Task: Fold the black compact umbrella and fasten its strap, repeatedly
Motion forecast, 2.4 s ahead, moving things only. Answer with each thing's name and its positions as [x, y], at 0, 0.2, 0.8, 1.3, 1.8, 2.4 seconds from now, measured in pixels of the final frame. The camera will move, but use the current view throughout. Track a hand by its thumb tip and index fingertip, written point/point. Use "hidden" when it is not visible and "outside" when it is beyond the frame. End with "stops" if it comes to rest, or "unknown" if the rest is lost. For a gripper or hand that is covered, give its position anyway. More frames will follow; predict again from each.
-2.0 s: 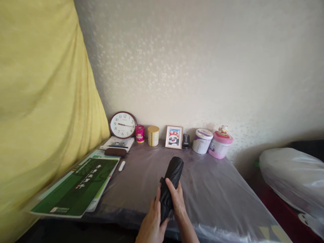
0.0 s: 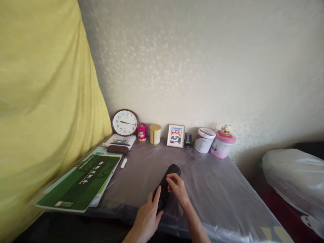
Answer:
black compact umbrella: [166, 186] [164, 186] [164, 185] [165, 186] [158, 183] [161, 183]
left hand: [157, 209]/[160, 187] [154, 213]/[155, 188] [149, 215]/[157, 190] [148, 213]/[154, 190] [138, 199]/[141, 183] [146, 194]/[146, 179]
right hand: [168, 178]/[168, 177] [176, 176]/[175, 176] [164, 183]/[158, 175] [193, 188]/[190, 185] [195, 191]/[192, 189] [196, 193]/[191, 190]

